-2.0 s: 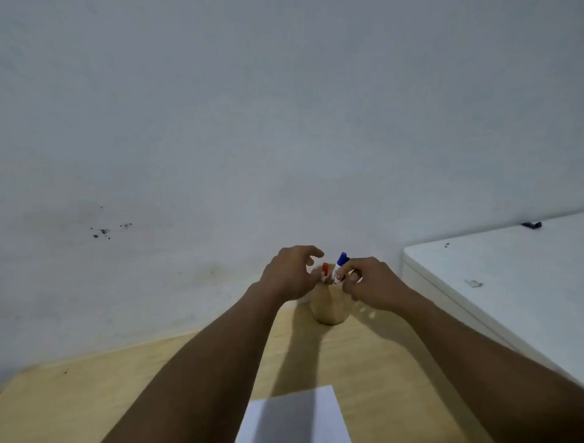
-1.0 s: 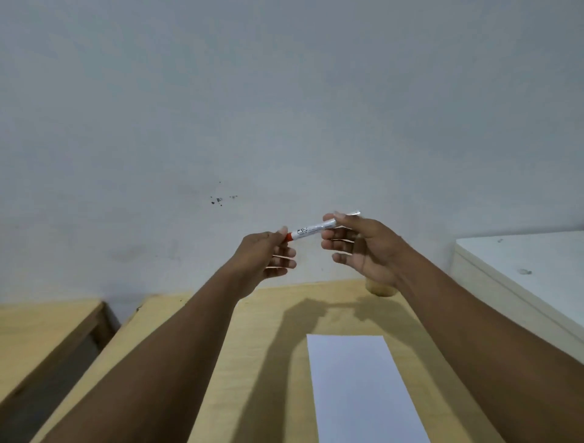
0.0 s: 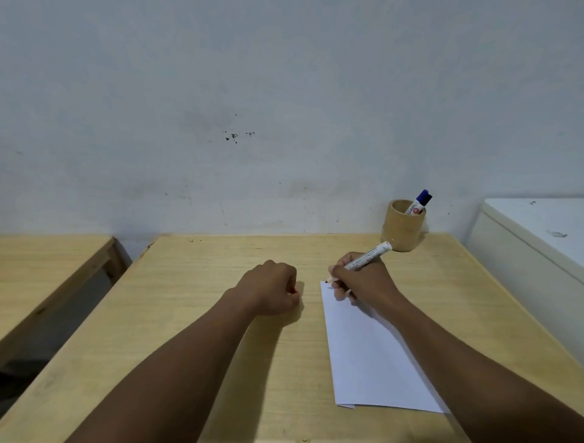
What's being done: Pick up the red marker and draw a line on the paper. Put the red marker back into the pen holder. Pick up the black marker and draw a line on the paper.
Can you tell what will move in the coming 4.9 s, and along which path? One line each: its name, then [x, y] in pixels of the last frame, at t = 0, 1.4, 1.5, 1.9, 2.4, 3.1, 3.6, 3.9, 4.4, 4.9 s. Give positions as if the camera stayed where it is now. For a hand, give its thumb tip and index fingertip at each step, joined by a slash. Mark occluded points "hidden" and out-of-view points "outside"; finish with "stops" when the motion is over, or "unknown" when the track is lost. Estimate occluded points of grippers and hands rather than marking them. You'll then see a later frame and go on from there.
red marker: [362, 261] [387, 232] [386, 229] [384, 227] [382, 225] [407, 189] [408, 194] [409, 197] [410, 203] [410, 203]
black marker: [421, 206] [421, 206] [421, 206] [421, 206] [421, 206] [421, 206] [421, 206] [420, 204] [407, 184] [351, 186]
red marker cap: hidden [314, 241] [322, 230] [347, 221] [348, 205] [413, 174] [414, 181] [415, 185] [416, 193] [416, 193]
black marker cap: [427, 198] [427, 198] [427, 198] [427, 198] [427, 198] [427, 198] [427, 198] [426, 196] [379, 196] [318, 196]
left hand: [296, 293]/[290, 290] [310, 238]/[312, 241] [317, 227]/[320, 230] [342, 220]/[345, 223] [345, 199]/[346, 205] [378, 185]/[375, 183] [426, 196]/[429, 185] [426, 199]/[426, 192] [412, 152]/[408, 152] [322, 188]/[323, 201]
right hand: [332, 269]/[338, 273] [375, 228]/[365, 231] [375, 225]/[369, 230] [372, 219]/[369, 225] [399, 201]/[369, 222] [403, 198]/[405, 199] [448, 201]/[438, 196] [436, 214]/[425, 210] [421, 194]/[418, 183] [360, 176]/[346, 181]

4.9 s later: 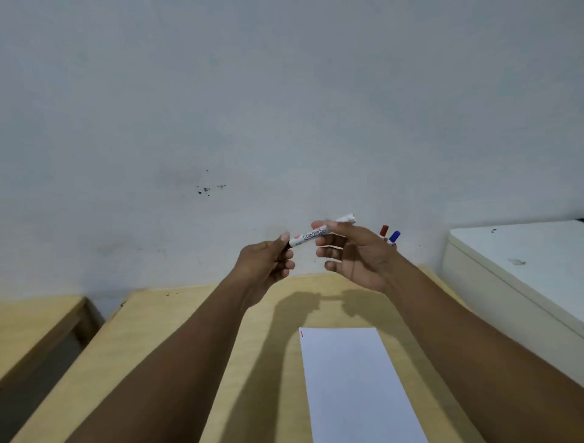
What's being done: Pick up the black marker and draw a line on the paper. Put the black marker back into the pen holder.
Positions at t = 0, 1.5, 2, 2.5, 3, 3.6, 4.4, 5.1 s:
black marker: [319, 231] [336, 318] [358, 272] [369, 265] [364, 257] [411, 237] [401, 225] [396, 233]
blue marker: [391, 240] [391, 240] [391, 240] [391, 240] [391, 240] [391, 240] [376, 236] [331, 217]
black marker cap: [287, 245] [279, 331] [287, 281] [330, 263] [329, 253] [407, 210] [416, 208] [405, 221]
blue marker cap: [394, 237] [394, 237] [394, 237] [394, 237] [394, 237] [394, 237] [379, 230] [316, 204]
left hand: [291, 236]/[293, 249] [282, 334]/[280, 337] [285, 277]/[286, 282] [329, 260]/[332, 264] [328, 248]/[330, 257] [379, 228]/[373, 225] [382, 233]/[378, 232] [315, 192]/[313, 205]
right hand: [323, 225]/[312, 230] [308, 326]/[320, 331] [346, 263]/[334, 271] [357, 255]/[348, 261] [380, 239]/[347, 256] [407, 242]/[409, 235] [399, 226]/[399, 222] [340, 230]/[336, 228]

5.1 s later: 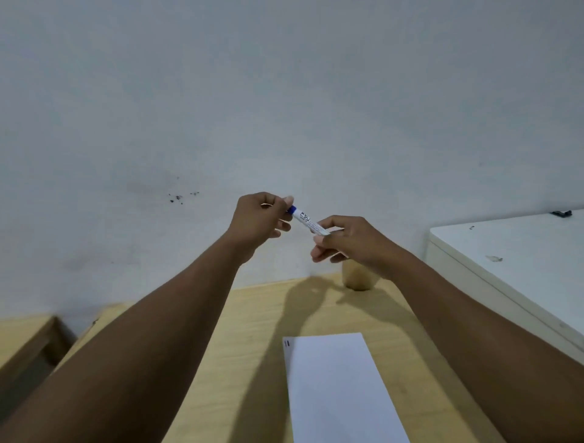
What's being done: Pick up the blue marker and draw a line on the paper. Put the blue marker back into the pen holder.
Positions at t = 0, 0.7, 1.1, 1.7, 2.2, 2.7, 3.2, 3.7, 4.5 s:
black marker: [376, 234] [370, 244] stops
blue marker: [308, 222] [294, 293] [336, 290] [322, 325] [321, 324] [336, 270] [345, 261] [336, 269] [369, 229]
black marker cap: [385, 222] [374, 236] [374, 236] [374, 236] [374, 236] [374, 236] [374, 236] [374, 236] hidden
blue marker cap: [291, 210] [259, 304] [248, 332] hidden hidden [278, 279] [305, 264] [304, 246] [383, 214]
left hand: [290, 197]/[289, 210] [254, 299]/[261, 311] [246, 327]/[244, 339] [272, 348]/[261, 354] [273, 348]/[261, 354] [274, 272]/[279, 283] [305, 256]/[307, 269] [304, 235]/[301, 250] [342, 246]/[337, 244]
right hand: [316, 236]/[313, 233] [268, 296]/[267, 301] [310, 296]/[306, 301] [297, 338]/[304, 341] [297, 340]/[303, 341] [323, 266]/[311, 269] [325, 254]/[321, 260] [335, 256]/[321, 265] [368, 231]/[370, 227]

